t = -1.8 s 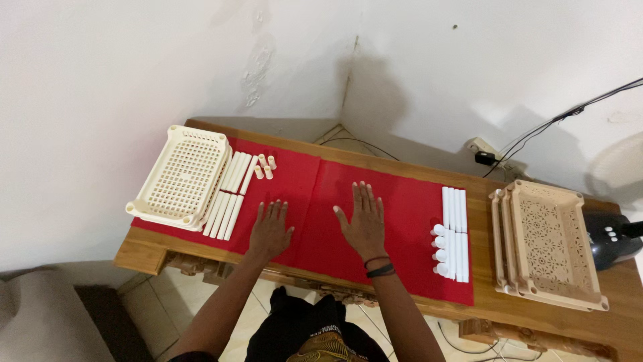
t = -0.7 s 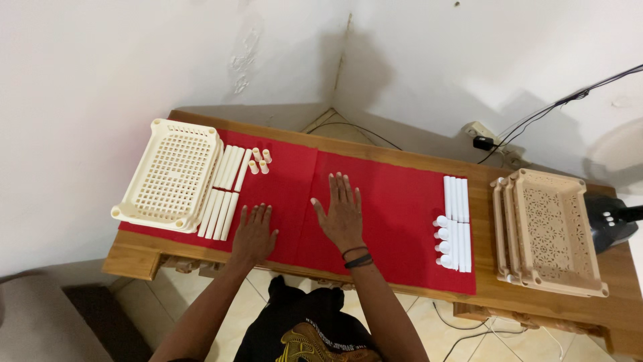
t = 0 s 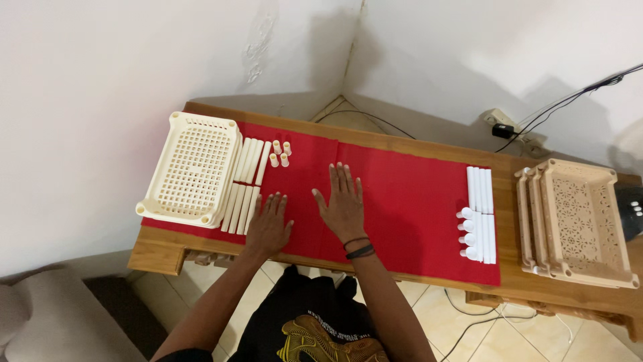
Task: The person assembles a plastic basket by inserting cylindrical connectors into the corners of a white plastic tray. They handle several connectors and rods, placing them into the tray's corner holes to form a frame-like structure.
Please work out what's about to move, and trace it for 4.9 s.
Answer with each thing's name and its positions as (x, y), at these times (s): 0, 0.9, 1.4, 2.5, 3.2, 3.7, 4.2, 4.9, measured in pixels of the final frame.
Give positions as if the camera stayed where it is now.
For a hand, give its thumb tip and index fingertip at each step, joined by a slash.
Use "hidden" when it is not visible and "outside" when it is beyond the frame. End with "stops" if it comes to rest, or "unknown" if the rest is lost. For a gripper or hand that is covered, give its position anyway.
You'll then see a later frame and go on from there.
cream plastic lattice tray: (190, 168) (190, 168) (190, 168) (190, 168) (190, 168) (215, 169) (227, 168) (227, 166)
left hand: (291, 221)/(282, 195) (284, 217)/(276, 189) (285, 222)/(276, 191) (260, 196)/(248, 172) (212, 171)/(198, 147) (215, 174)/(203, 154) (218, 173)/(214, 171) (218, 171)/(215, 166)
right hand: (315, 191)/(333, 165) (290, 183)/(311, 157) (282, 176)/(302, 149) (269, 192)/(285, 163) (239, 174)/(255, 150) (256, 177)/(269, 154) (271, 178)/(284, 156) (269, 175)/(283, 154)

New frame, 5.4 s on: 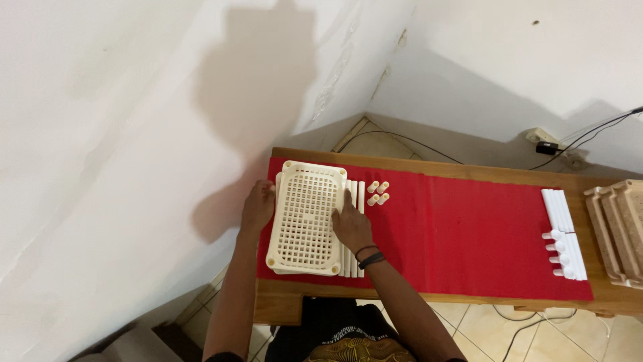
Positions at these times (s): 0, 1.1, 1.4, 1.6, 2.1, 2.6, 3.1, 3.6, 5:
cream plastic lattice tray: (308, 217) (315, 224) (315, 225) (315, 226) (317, 223) (320, 227) (321, 228) (319, 227) (332, 241)
left hand: (272, 190)/(270, 183) (288, 186)/(290, 172) (290, 185)/(291, 168) (289, 186)/(289, 171) (293, 185)/(292, 168) (291, 186)/(293, 170) (291, 183)/(290, 169) (290, 185)/(289, 173) (293, 177)/(292, 171)
right hand: (335, 213)/(350, 191) (345, 196)/(354, 178) (345, 196)/(353, 180) (346, 196)/(353, 178) (348, 195)/(356, 178) (347, 197)/(354, 178) (339, 189)/(346, 171) (333, 170)/(336, 163) (346, 186)/(349, 186)

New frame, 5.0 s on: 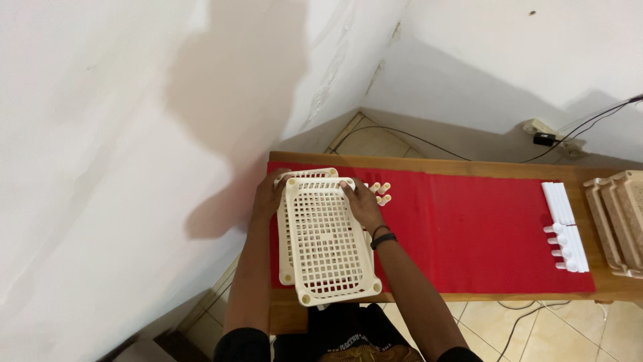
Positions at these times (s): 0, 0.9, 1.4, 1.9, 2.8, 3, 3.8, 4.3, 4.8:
cream plastic lattice tray: (330, 239) (332, 232) (334, 231) (340, 229) (424, 233) (450, 228) (473, 228) (467, 212) (460, 199)
cream plastic lattice tray: (315, 226) (306, 222) (306, 220) stops
left hand: (288, 177)/(287, 170) (285, 171)/(277, 158) (275, 177)/(264, 167) (296, 229)/(296, 212) (399, 241)/(388, 224) (429, 237)/(415, 219) (457, 235)/(439, 221) (427, 245)/(428, 226) (416, 199)/(398, 187)
right hand: (342, 183)/(344, 184) (349, 177)/(352, 181) (355, 177)/(359, 182) (361, 171)/(360, 171) (440, 177)/(432, 177) (461, 173)/(453, 177) (492, 175)/(478, 182) (504, 170)/(488, 174) (519, 192)/(505, 198)

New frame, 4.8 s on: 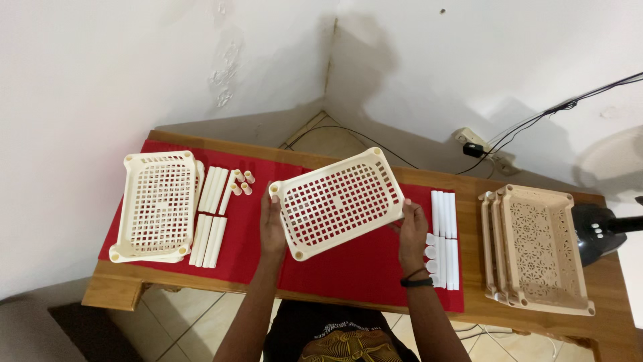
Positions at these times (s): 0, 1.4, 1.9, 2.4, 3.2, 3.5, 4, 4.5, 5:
cream plastic lattice tray: (338, 203) (347, 203) (344, 202) (346, 192) (342, 200) (345, 202) (346, 206) stops
left hand: (274, 199)/(274, 185) (282, 188)/(293, 186) (283, 190)/(288, 188) (286, 189)/(288, 180) (294, 194)/(293, 195) (300, 212)/(293, 182) (312, 215)/(289, 187) (310, 219)/(296, 188) (310, 217)/(298, 189)
right hand: (409, 202)/(399, 207) (409, 197)/(404, 188) (406, 196)/(400, 190) (408, 198)/(399, 191) (395, 207)/(394, 196) (391, 209)/(399, 195) (382, 220)/(402, 198) (378, 226)/(397, 204) (379, 227)/(396, 204)

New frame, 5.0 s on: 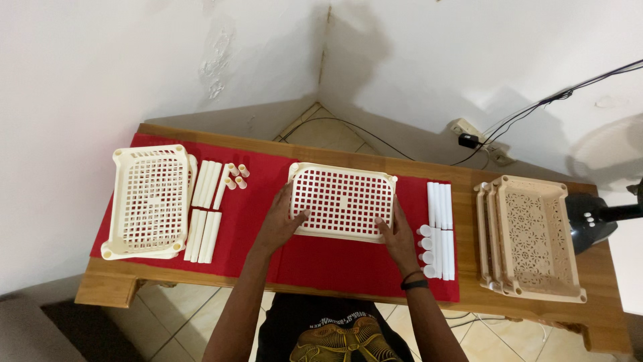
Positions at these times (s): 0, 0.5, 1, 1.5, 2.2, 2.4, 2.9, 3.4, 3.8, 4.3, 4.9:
cream plastic lattice tray: (343, 202) (342, 200) (342, 200) (340, 203) (342, 206) (345, 207) (347, 204) (347, 204) (345, 207) (339, 204) (360, 201)
left hand: (309, 211)/(296, 181) (309, 210)/(293, 181) (310, 210)/(292, 181) (302, 207)/(285, 188) (296, 203)/(288, 184) (298, 202)/(291, 184) (293, 190)/(302, 184) (292, 180)/(324, 175) (302, 188)/(337, 181) (283, 187)/(315, 176) (349, 237)/(340, 198)
right hand: (378, 219)/(395, 196) (377, 218)/(394, 193) (376, 218)/(393, 194) (382, 209)/(393, 189) (384, 215)/(396, 198) (385, 221)/(396, 206) (380, 222)/(401, 198) (349, 221)/(410, 201) (337, 225)/(402, 203) (348, 224)/(399, 194) (414, 192)/(381, 168)

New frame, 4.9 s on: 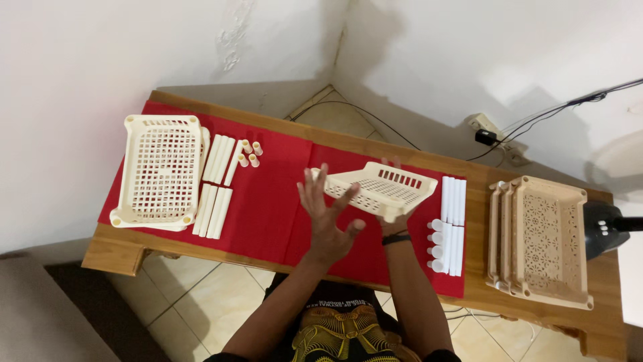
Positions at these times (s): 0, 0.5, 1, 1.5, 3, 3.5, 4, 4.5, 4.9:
cream plastic lattice tray: (374, 191) (375, 192) (369, 187) (367, 191) (346, 201) (341, 200) stops
left hand: (364, 226)/(358, 186) (396, 247)/(387, 204) (339, 212)/(327, 170) (305, 180)/(302, 160) (306, 201)/(298, 194) (297, 198)/(293, 192) (290, 194)/(281, 186) (263, 180)/(255, 173) (252, 173)/(245, 165)
right hand: (427, 188)/(395, 160) (391, 177)/(360, 157) (429, 191)/(402, 165) (424, 210)/(422, 193) (381, 214)/(391, 207) (375, 215)/(385, 207) (386, 208)/(397, 200) (318, 178)/(323, 164) (283, 172)/(285, 159)

